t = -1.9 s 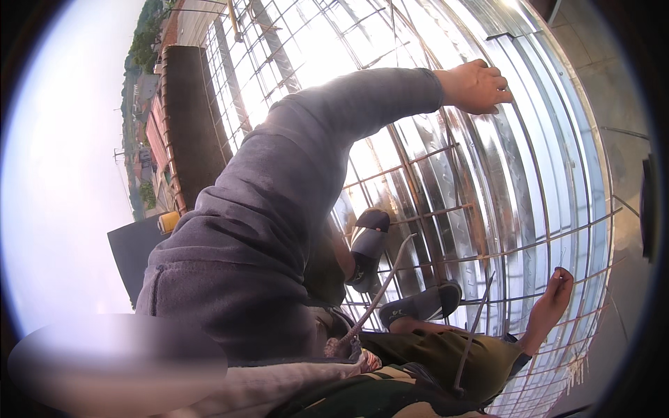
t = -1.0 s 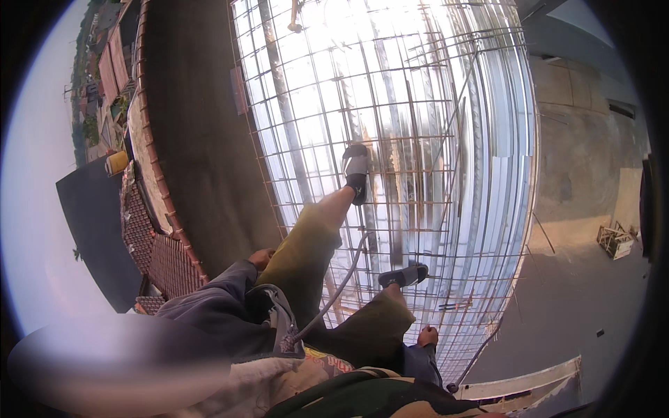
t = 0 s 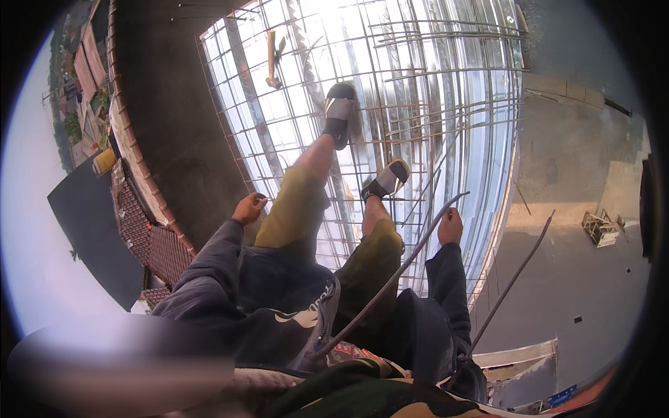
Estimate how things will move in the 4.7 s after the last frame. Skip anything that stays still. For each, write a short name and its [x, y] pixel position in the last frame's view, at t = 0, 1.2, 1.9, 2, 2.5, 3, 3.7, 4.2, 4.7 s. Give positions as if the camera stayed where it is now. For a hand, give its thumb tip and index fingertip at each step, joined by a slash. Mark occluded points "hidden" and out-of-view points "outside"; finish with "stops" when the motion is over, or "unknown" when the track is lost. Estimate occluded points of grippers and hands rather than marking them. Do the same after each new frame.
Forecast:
wooden-handled hammer: [272, 59] [268, 62] hidden hidden hidden hidden outside stops
left hand: [266, 200]/[263, 198] [271, 60]/[264, 56] outside outside [422, 1]/outside [408, 11]/outside [221, 82]/[223, 76] [252, 92]/[251, 86] [381, 194]/[378, 185]
right hand: [447, 206]/[445, 211] [447, 14]/[453, 15] [447, 13]/[452, 16] [451, 15]/[452, 13] [451, 16]/[452, 15] [436, 3]/[440, 9] [354, 209]/[363, 213] [346, 270]/[342, 269] [321, 300]/[313, 301]

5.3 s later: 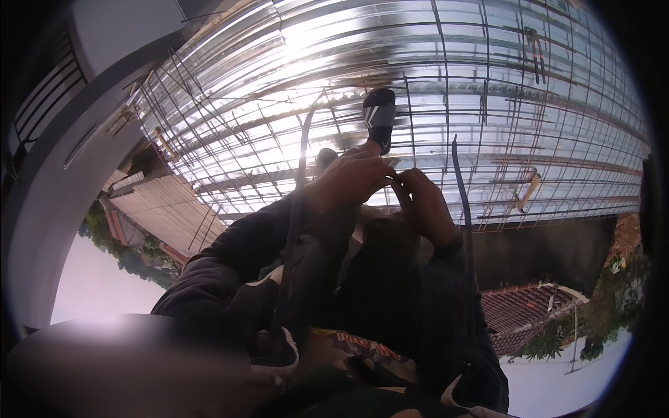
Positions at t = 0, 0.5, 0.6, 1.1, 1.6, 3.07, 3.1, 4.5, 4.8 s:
long steel rebar rod: hidden hidden hidden [398, 26] [395, 28] [407, 43] stops
left hand: [381, 183]/[392, 173] [388, 108]/[384, 103] [375, 92]/[371, 90] [383, 42]/[374, 28] [368, 33]/[364, 31] [364, 61]/[387, 39] [363, 61]/[386, 39] [367, 68]/[380, 40] [400, 35]/[395, 12]
right hand: [397, 184]/[399, 180] [449, 122]/[454, 122] [454, 99]/[459, 97] [440, 36]/[441, 27] [431, 26]/[431, 19] [487, 14]/[499, 15] [500, 8]/[511, 10] unknown

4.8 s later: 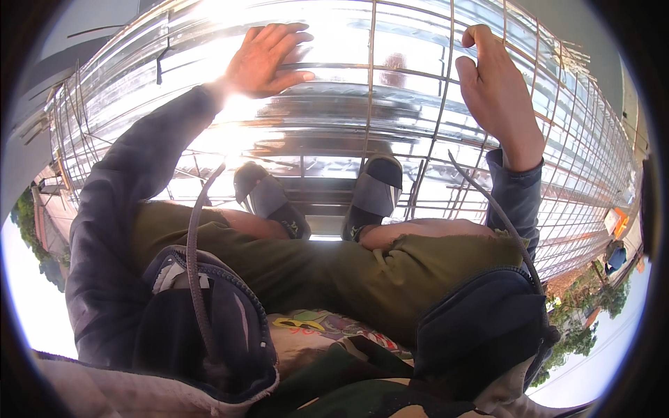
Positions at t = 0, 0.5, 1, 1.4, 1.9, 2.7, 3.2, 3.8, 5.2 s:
long steel rebar rod: [334, 66] [334, 66] [321, 65] [314, 62] [319, 60] [321, 59] [297, 61] [272, 64] [249, 70]
left hand: [307, 78]/[309, 39] [364, 94]/[366, 80] [299, 70]/[329, 15] [299, 60]/[315, 24] [306, 63]/[312, 31] [312, 65]/[296, 27] [280, 71]/[266, 50] [229, 75]/[222, 65] [174, 68]/[160, 63]
right hand: [471, 54]/[472, 38] [388, 95]/[386, 94] [342, 60]/[354, 33] [337, 61]/[346, 45] [338, 62]/[351, 43] [327, 62]/[344, 32] [330, 65]/[336, 50] [323, 63]/[331, 54] [321, 63]/[328, 36]

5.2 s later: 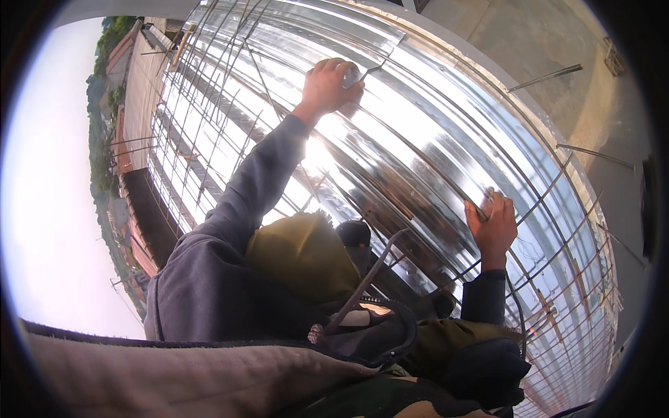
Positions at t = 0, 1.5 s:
long steel rebar rod: [418, 154] [383, 126]
left hand: [362, 86]/[353, 67] [287, 56]/[286, 71]

